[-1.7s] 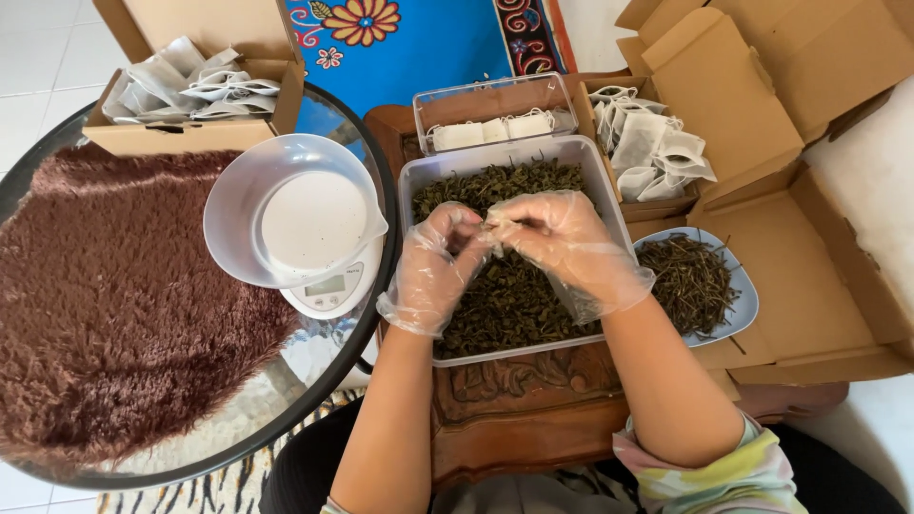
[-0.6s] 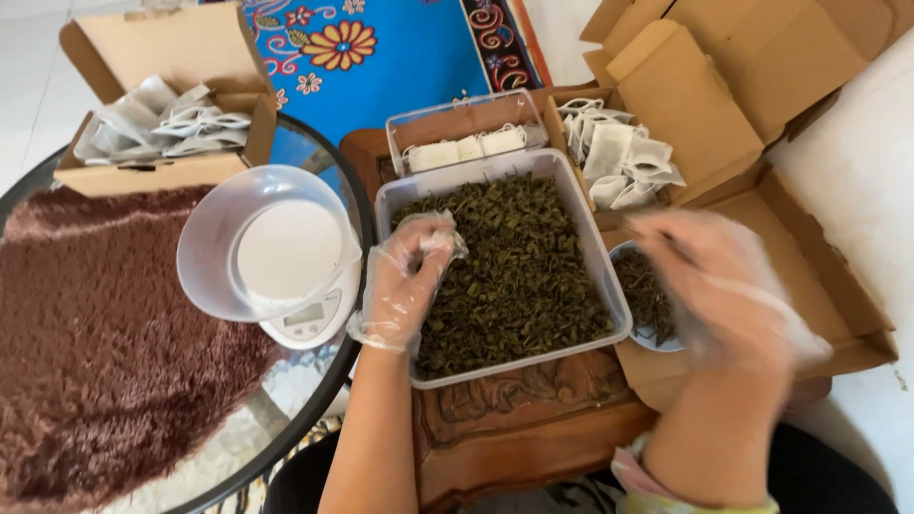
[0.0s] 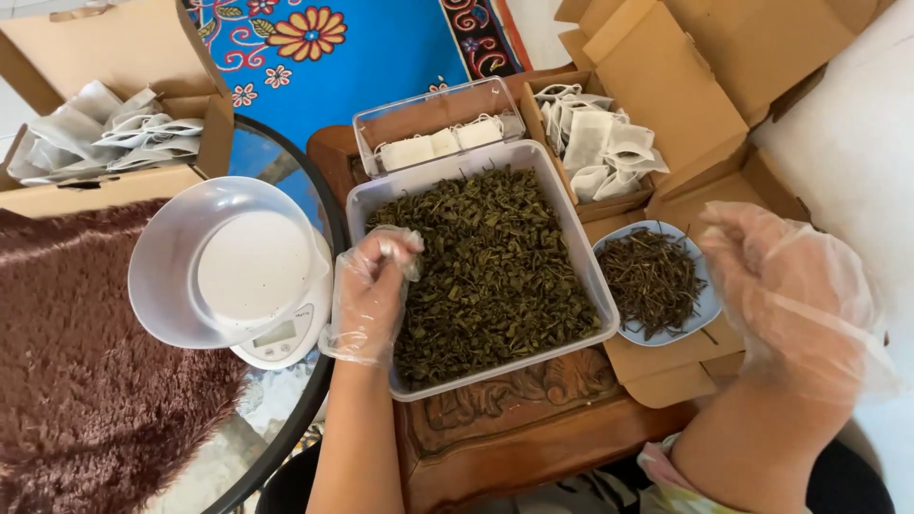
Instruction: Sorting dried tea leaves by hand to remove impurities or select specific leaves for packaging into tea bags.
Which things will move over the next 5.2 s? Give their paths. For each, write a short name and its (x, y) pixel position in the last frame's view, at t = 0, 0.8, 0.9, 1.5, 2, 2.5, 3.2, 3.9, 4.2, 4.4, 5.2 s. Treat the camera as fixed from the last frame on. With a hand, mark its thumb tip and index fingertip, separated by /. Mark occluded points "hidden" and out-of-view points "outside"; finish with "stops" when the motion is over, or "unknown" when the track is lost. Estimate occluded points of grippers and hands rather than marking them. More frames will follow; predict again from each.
loose dried green tea leaves: (483, 274) (476, 255) (482, 259) (446, 279) (478, 264) (473, 269) (416, 302) stops
left hand: (403, 252)/(407, 268) (385, 243)/(393, 261) (386, 244)/(392, 262) (387, 246)/(392, 260) (386, 247)/(389, 257) (391, 248)/(390, 256) (394, 245)/(396, 255) stops
right hand: (711, 240)/(711, 213) (422, 373)/(409, 287) (422, 375)/(402, 294) (473, 264)/(458, 213) (405, 379)/(404, 303) (445, 331)/(413, 313) (501, 217)/(486, 170) (468, 236)/(455, 227) (482, 239)/(481, 232) (487, 215)/(483, 225) (506, 217)/(485, 218)

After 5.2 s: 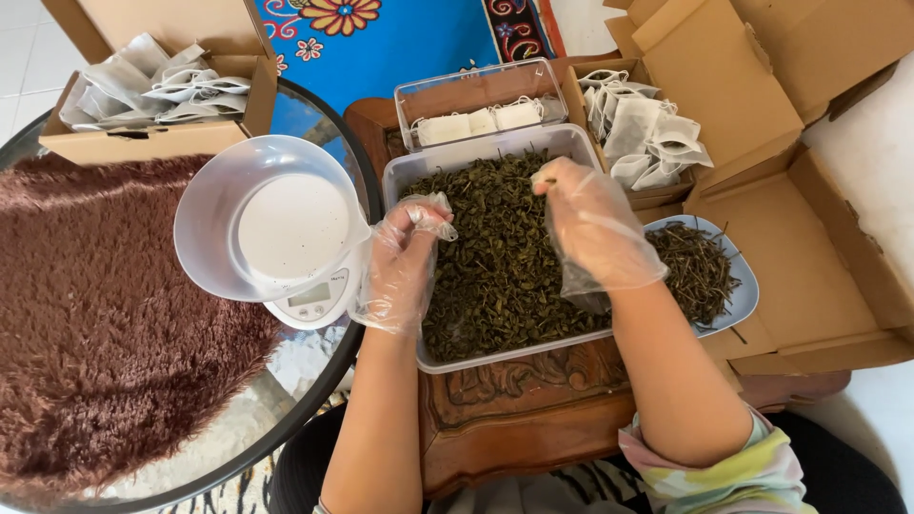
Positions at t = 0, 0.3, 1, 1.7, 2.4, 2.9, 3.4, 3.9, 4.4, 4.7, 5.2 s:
thin dried tea stem: hidden hidden hidden hidden hidden (476, 235) (484, 229) (484, 217) (539, 162) (581, 157) hidden
left hand: (440, 222)/(443, 228) (440, 221)/(443, 227) (439, 220)/(442, 224) (440, 221)/(443, 228) (438, 224)/(443, 225) (458, 222)/(465, 218) (466, 231)/(468, 226) (456, 222)/(461, 226) (518, 252)/(511, 223) (518, 330)/(507, 269) (513, 292)/(488, 197)
right hand: (553, 198)/(531, 197) (556, 199)/(542, 194) (552, 193)/(534, 179) (522, 226)/(520, 221) (492, 286)/(496, 291) (472, 255)/(470, 240) (477, 240)/(469, 227) (495, 228)/(486, 228) (553, 173)/(534, 155) (597, 168)/(571, 153) (510, 254)/(502, 223)

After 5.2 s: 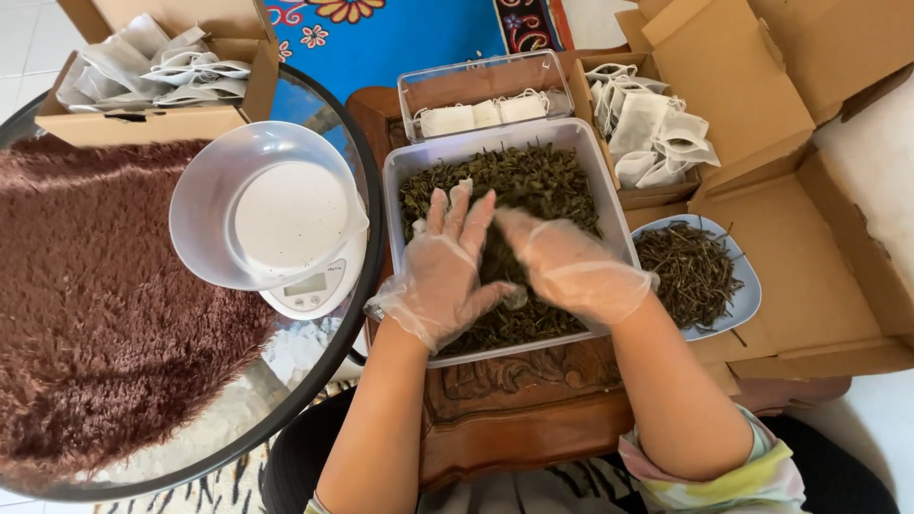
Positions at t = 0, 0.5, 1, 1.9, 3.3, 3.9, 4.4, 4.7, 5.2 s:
loose dried green tea leaves: (500, 250) (516, 247) (511, 251) (525, 243) (506, 249) (500, 248) (518, 250) stops
left hand: (514, 288)/(490, 190) (496, 298)/(488, 259) (471, 253)/(474, 221) (501, 310)/(510, 276) (466, 246)/(470, 220) (458, 221)/(457, 189) (506, 253)/(499, 198) (497, 298)/(503, 222) (488, 264)/(482, 215)
right hand: (511, 249)/(504, 217) (595, 201)/(552, 177) (538, 233)/(504, 208) (645, 194)/(635, 228) (546, 301)/(534, 242) (520, 247)/(524, 162) (562, 217)/(536, 182) (532, 259)/(549, 210) (542, 341)/(551, 244)

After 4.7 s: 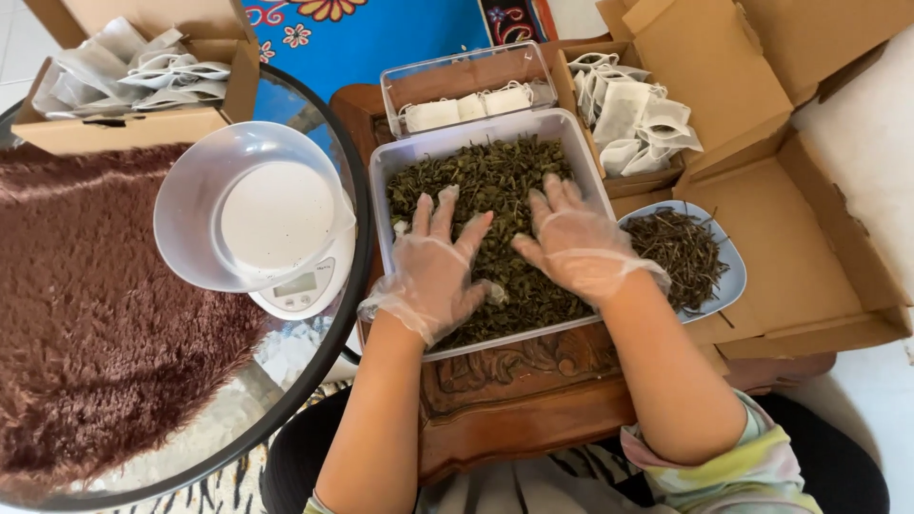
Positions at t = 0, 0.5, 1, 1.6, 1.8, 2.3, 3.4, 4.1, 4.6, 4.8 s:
loose dried green tea leaves: (500, 243) (501, 239) (489, 240) (463, 239) (465, 244) (498, 251) stops
left hand: (487, 291)/(490, 215) (476, 257)/(469, 209) (463, 232)/(457, 209) (438, 209)/(442, 188) (434, 203)/(442, 187) (435, 201)/(441, 190) (472, 237)/(466, 214) (489, 251)/(476, 238) (442, 281)/(450, 218) (444, 270)/(455, 223)
right hand: (520, 251)/(535, 202) (531, 331)/(537, 235) (551, 303)/(528, 254) (506, 196)/(505, 150) (527, 214)/(507, 159) (520, 206)/(505, 186) (516, 222)/(494, 215) (498, 233)/(480, 234) (543, 176)/(529, 186) (537, 188)/(519, 185)

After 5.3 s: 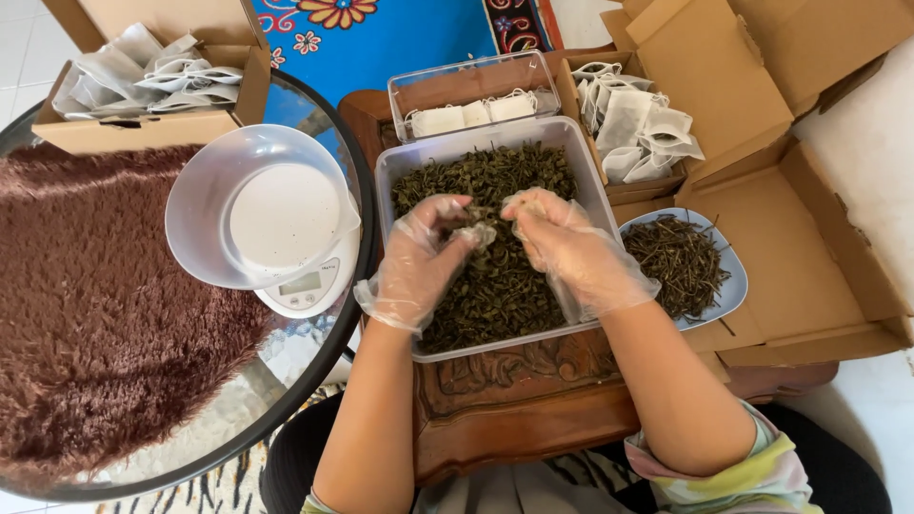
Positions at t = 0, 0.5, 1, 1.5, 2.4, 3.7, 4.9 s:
left hand: (477, 236)/(471, 198) (476, 241)/(462, 194) (464, 218)/(465, 197) (472, 249)/(487, 218) (468, 233)/(466, 236) (480, 262)/(489, 251) (467, 257)/(467, 239)
right hand: (526, 216)/(507, 215) (505, 231)/(497, 217) (507, 299)/(487, 291) (504, 295)/(501, 289) (522, 214)/(520, 237) (541, 198)/(528, 211) (518, 256)/(517, 234)

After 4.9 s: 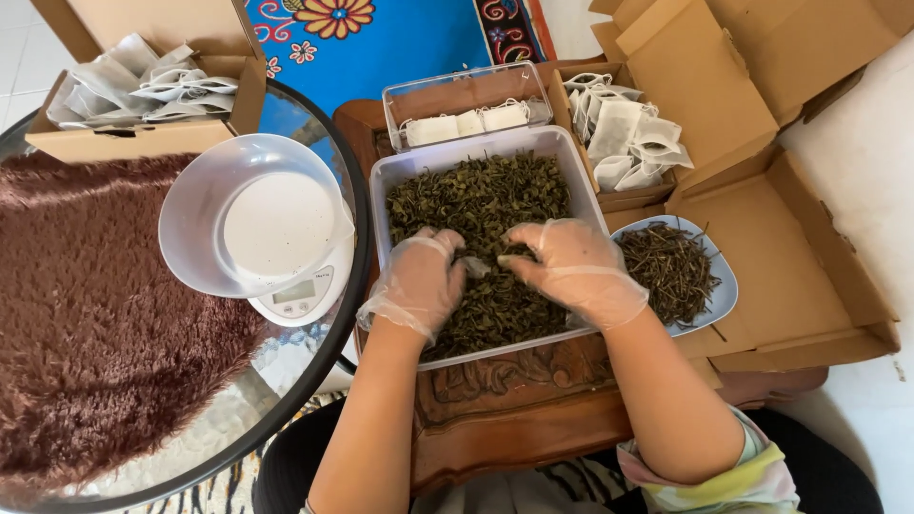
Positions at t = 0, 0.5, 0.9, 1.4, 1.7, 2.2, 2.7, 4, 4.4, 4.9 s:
small dried tea sprig: hidden hidden hidden hidden hidden hidden (501, 222) (490, 233) (491, 241) (500, 251)
left hand: (461, 266)/(461, 248) (458, 248)/(458, 225) (450, 242)/(456, 222) (468, 264)/(467, 239) (466, 256)/(459, 248) (469, 265)/(472, 257) (460, 233)/(464, 234) (474, 246)/(473, 231) (460, 226)/(471, 226) (444, 226)/(450, 227)
right hand: (511, 265)/(510, 243) (523, 239)/(510, 213) (509, 239)/(492, 218) (505, 260)/(485, 230) (504, 262)/(496, 244) (497, 268)/(474, 248) (510, 234)/(499, 245) (498, 235)/(495, 239) (505, 256)/(487, 250) (501, 257)/(498, 250)

